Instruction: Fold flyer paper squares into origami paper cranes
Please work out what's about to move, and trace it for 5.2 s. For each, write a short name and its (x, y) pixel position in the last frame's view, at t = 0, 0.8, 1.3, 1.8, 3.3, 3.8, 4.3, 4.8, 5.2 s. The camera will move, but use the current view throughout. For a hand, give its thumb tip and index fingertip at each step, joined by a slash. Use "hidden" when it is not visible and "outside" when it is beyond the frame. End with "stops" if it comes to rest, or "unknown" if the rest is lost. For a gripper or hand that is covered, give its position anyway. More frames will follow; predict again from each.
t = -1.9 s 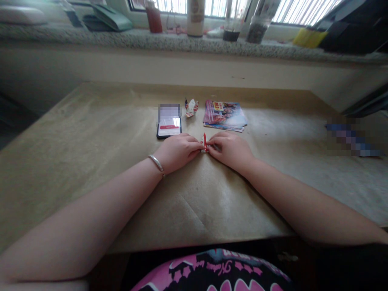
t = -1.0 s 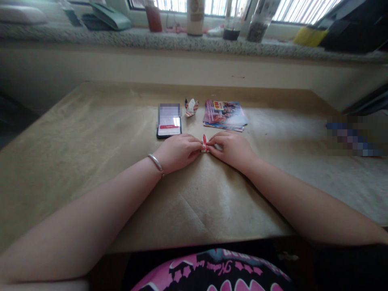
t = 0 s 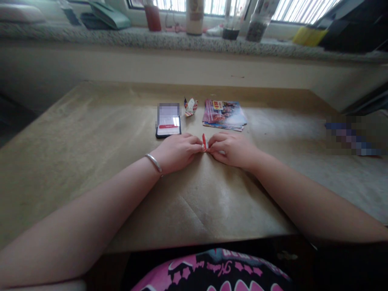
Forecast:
left hand: (196, 152)/(203, 152) (195, 153)/(202, 153) (199, 152)/(201, 151) (198, 150)/(198, 151) (197, 148)/(199, 148) (203, 152)/(201, 152) (202, 150)/(198, 153) (198, 150)/(199, 151) (205, 157)/(203, 153)

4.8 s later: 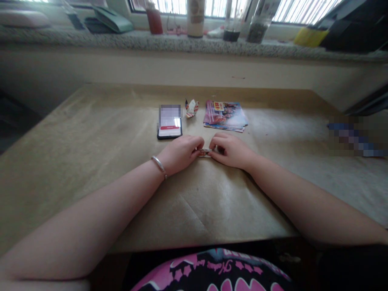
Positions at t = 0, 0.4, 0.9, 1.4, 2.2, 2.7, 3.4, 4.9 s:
red and white folded flyer paper crane: (204, 153) (206, 151) (206, 149) (206, 147) (206, 149) (205, 148) (206, 147) (205, 137)
left hand: (199, 151)/(199, 152) (205, 159)/(204, 155) (202, 151)/(202, 150) (200, 148)/(201, 148) (201, 151)/(202, 152) (201, 153)/(203, 150) (202, 147)/(199, 150) (205, 147)/(206, 150)
right hand: (210, 154)/(212, 154) (211, 149)/(215, 154) (210, 147)/(216, 154) (210, 150)/(209, 148) (211, 152)/(209, 154) (211, 150)/(211, 150) (206, 150)/(208, 150) (206, 145)/(206, 146)

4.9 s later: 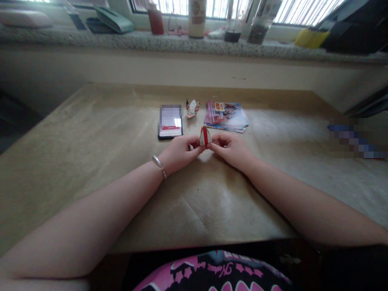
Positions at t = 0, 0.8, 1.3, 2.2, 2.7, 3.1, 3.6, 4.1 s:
red and white folded flyer paper crane: (206, 138) (204, 142) (205, 141) (205, 145) (207, 152) (208, 158) (208, 156) (207, 154)
left hand: (205, 148)/(206, 150) (201, 144)/(202, 150) (201, 139)/(198, 144) (204, 144)/(203, 147) (204, 150)/(204, 152) (206, 153)/(204, 154) (209, 152)/(206, 151) (209, 149)/(206, 151)
right hand: (206, 145)/(207, 147) (207, 150)/(212, 152) (210, 146)/(208, 143) (210, 148)/(207, 148) (209, 154)/(208, 149) (208, 153)/(210, 150) (212, 148)/(216, 144) (215, 147)/(215, 145)

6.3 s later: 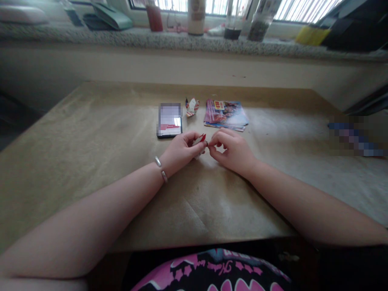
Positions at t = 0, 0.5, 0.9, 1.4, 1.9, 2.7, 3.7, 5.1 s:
left hand: (210, 145)/(204, 146) (211, 143)/(205, 147) (212, 145)/(206, 149) (213, 145)/(205, 151) (210, 145)/(204, 147) (210, 142)/(204, 143) (210, 140)/(201, 147) (208, 144)/(208, 138)

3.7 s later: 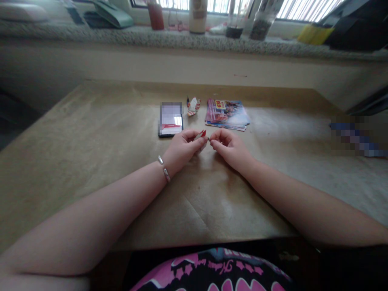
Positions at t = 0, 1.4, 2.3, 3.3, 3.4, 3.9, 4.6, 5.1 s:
red and white folded flyer paper crane: (202, 137) (208, 135) (212, 138) (209, 140) (209, 140) (209, 135) (206, 136) (208, 139)
left hand: (213, 139)/(204, 146) (211, 143)/(210, 137) (210, 144)/(207, 142) (200, 137)/(196, 133) (202, 138)/(194, 138) (207, 141)/(205, 136) (202, 136)/(201, 139) (204, 140)/(203, 135)
right hand: (209, 142)/(212, 143) (210, 144)/(214, 145) (209, 145)/(212, 143) (212, 138)/(216, 142) (210, 137)/(216, 142) (211, 134)/(215, 139) (209, 137)/(213, 141) (211, 139)/(214, 142)

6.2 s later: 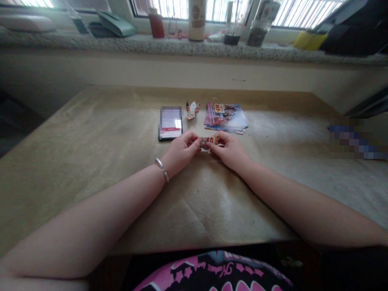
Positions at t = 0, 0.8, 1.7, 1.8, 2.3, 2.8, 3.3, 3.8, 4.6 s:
right hand: (205, 145)/(212, 146) (207, 143)/(215, 144) (206, 139)/(207, 142) (206, 139)/(207, 143) (208, 139)/(211, 143) (208, 138)/(210, 141) stops

